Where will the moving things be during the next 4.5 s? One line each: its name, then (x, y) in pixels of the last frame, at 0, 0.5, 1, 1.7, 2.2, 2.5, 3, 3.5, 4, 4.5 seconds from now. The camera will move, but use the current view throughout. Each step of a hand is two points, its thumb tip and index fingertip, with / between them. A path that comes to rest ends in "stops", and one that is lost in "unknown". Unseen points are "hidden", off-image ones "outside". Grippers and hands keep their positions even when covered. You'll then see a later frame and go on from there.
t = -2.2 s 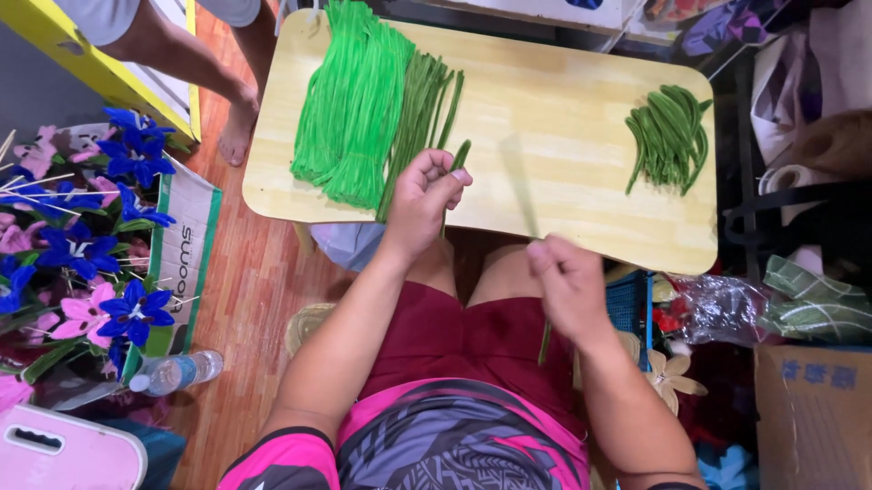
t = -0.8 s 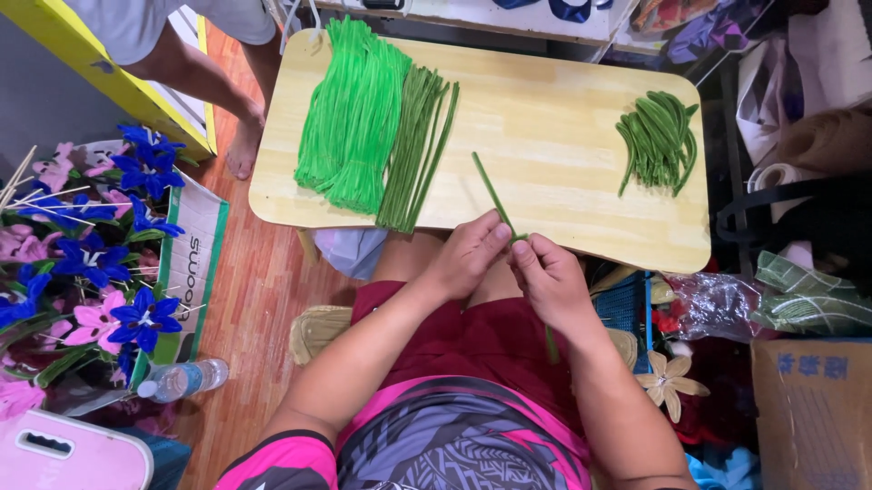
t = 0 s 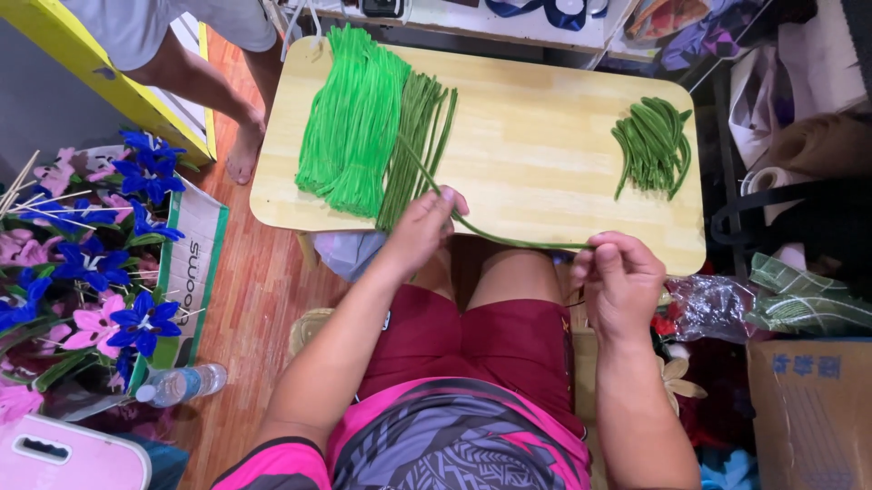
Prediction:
dark green pipe cleaner: (477, 231) (525, 287) (527, 297) (529, 299) (534, 293) (535, 293) (549, 240) (567, 246) (561, 249) (515, 256)
left hand: (448, 192)/(466, 212) (516, 240)/(509, 262) (524, 262)/(506, 281) (524, 257)/(510, 278) (528, 256)/(518, 275) (531, 255)/(521, 276) (536, 250)/(528, 266) (536, 263)/(532, 279) (520, 270)/(514, 279) (506, 262)/(495, 266)
right hand: (605, 244)/(597, 241) (530, 200)/(538, 183) (519, 204)/(521, 198) (538, 202)/(543, 207) (547, 205)/(552, 198) (549, 199)/(551, 195) (636, 190)/(619, 196) (681, 180)/(651, 178) (666, 189)/(640, 184) (520, 260)/(512, 233)

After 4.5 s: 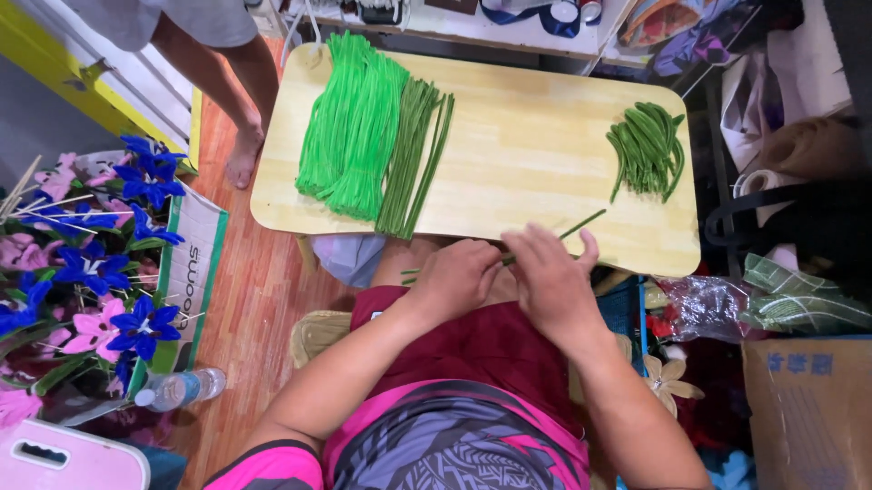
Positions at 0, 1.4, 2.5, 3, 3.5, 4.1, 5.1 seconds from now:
dark green pipe cleaner: (510, 259) (556, 291) (531, 257) (541, 256) (532, 283) (526, 255) (522, 286)
dark green pipe cleaner: (411, 278) (424, 247) (416, 272) (416, 271) (415, 273) (413, 275) hidden
left hand: (501, 265)/(490, 268) (503, 282)/(492, 284) (509, 285)/(495, 282) (513, 288)/(500, 277) (509, 276)/(503, 288) (509, 284)/(497, 282) (508, 248)/(516, 248)
right hand: (514, 263)/(506, 236) (513, 283)/(509, 290) (548, 264)/(529, 264) (518, 278)/(515, 277) (529, 277)/(530, 270) (519, 282)/(518, 282) (517, 250)/(518, 250)

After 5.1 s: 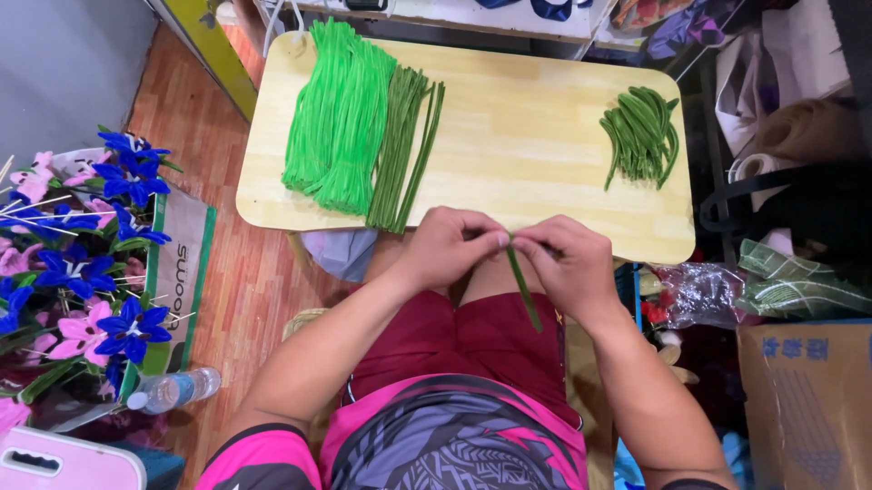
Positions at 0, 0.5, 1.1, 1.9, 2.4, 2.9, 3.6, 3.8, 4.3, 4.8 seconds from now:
dark green pipe cleaner: (519, 276) (503, 212) (500, 255) (499, 250) (508, 289) (491, 256) (485, 240) (483, 236) (479, 226) (478, 225)
left hand: (503, 238)/(512, 237) (491, 209)/(500, 207) (493, 222)/(495, 219) (484, 215)/(487, 209) (475, 254)/(477, 244) (467, 232)/(469, 231) (457, 212)/(462, 211) (457, 208)/(460, 205) (442, 196)/(442, 189) (441, 194)/(426, 180)
right hand: (513, 240)/(513, 240) (516, 216)/(513, 215) (497, 229)/(497, 226) (495, 233)/(492, 224) (484, 269)/(480, 275) (493, 257)/(486, 255) (504, 256)/(495, 255) (505, 253)/(496, 252) (513, 255)/(506, 250) (514, 252)/(507, 254)

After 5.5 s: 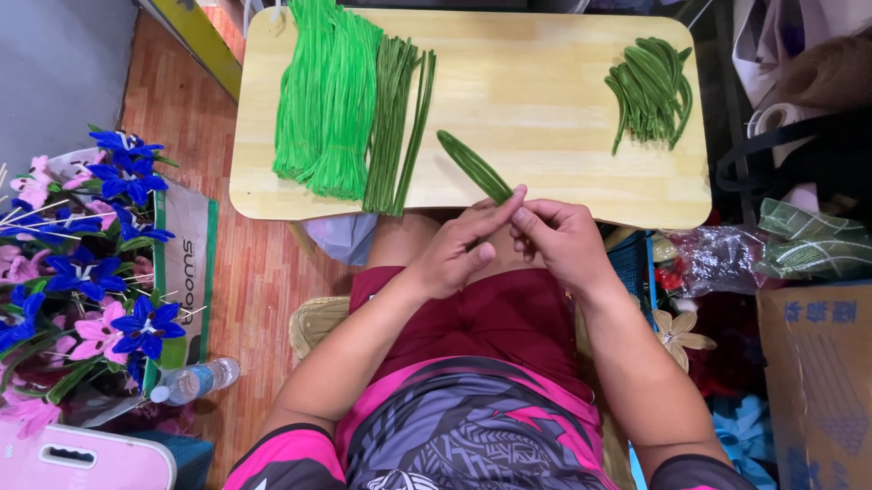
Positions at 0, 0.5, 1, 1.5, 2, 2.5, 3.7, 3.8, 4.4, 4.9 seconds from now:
dark green pipe cleaner: (480, 170) (468, 165) (468, 180) (486, 208) (502, 232) (490, 201) (502, 221) (503, 223) (482, 239) hidden
left hand: (491, 250)/(520, 194) (474, 237)/(518, 171) (505, 218)/(512, 191) (484, 227)/(489, 229) (487, 228)/(487, 235) (486, 200)/(488, 202) (493, 212)/(487, 215) (497, 221)/(487, 224) (504, 210)/(511, 216) (497, 232)/(500, 242)
right hand: (518, 212)/(509, 216) (515, 192)/(522, 179) (516, 193)/(515, 192) (489, 229)/(489, 227) (517, 222)/(511, 222) (492, 210)/(487, 214) (510, 201)/(506, 205) (505, 214)/(512, 214) (514, 208)/(521, 207) (509, 222)/(506, 227)

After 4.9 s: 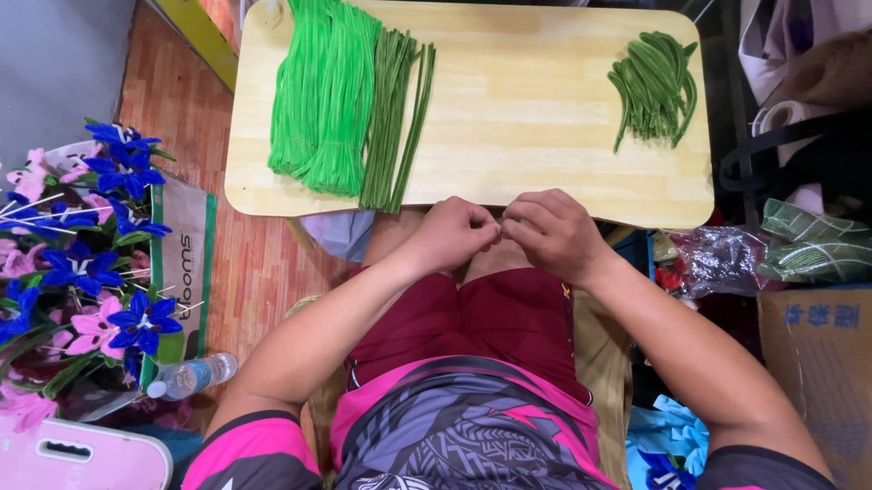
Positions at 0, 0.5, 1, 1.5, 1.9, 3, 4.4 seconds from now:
dark green pipe cleaner: hidden hidden hidden (465, 219) (476, 163) (532, 155) hidden
left hand: (495, 230)/(498, 240) (500, 223)/(503, 232) (497, 241)/(500, 249) (475, 204)/(492, 229) (507, 203)/(509, 197) (370, 122)/(372, 118) (420, 157)/(399, 146)
right hand: (506, 221)/(504, 225) (506, 218)/(506, 219) (498, 239)/(499, 239) (502, 233)/(499, 227) (498, 208)/(491, 227) (550, 194)/(548, 195) (411, 140)/(422, 150)

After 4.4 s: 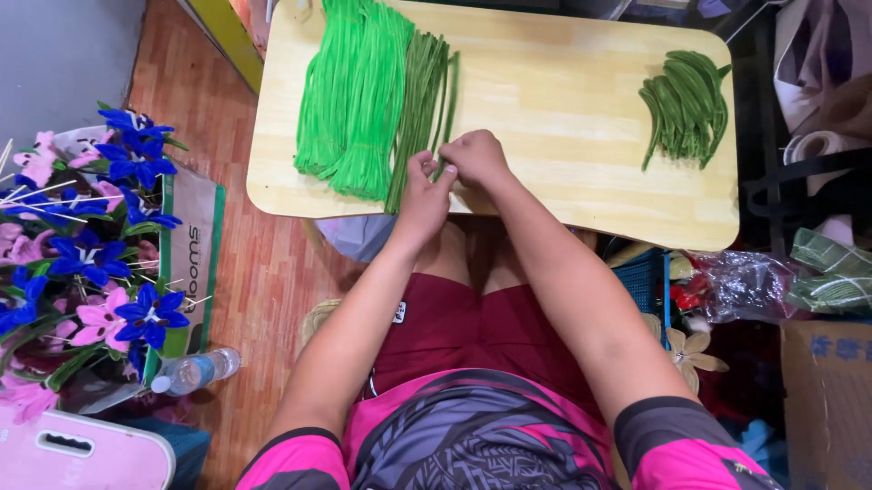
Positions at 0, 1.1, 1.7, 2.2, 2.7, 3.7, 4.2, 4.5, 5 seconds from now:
dark green pipe cleaner: (447, 133) (479, 140) (503, 138) (487, 136) (473, 154) (517, 225) (526, 243) (524, 245) (526, 266)
dark green pipe cleaner: hidden (484, 143) (508, 141) (494, 139) (498, 147) (507, 151) stops
dark green pipe cleaner: (437, 133) (493, 148) (468, 141) (479, 137) stops
left hand: (451, 168)/(427, 154) (476, 171)/(471, 157) (467, 162)/(445, 142) (485, 139)/(489, 142) (476, 142)/(478, 143) (460, 124)/(488, 121) (526, 172)/(557, 186) (514, 160)/(529, 205) (484, 155)/(486, 196)
right hand: (439, 148)/(449, 159) (480, 148)/(483, 146) (500, 145)/(495, 142) (489, 152)/(489, 153) (485, 154)/(487, 161) (537, 234)/(521, 227) (518, 255)/(514, 279) (517, 254)/(510, 277) (506, 268)/(552, 215)

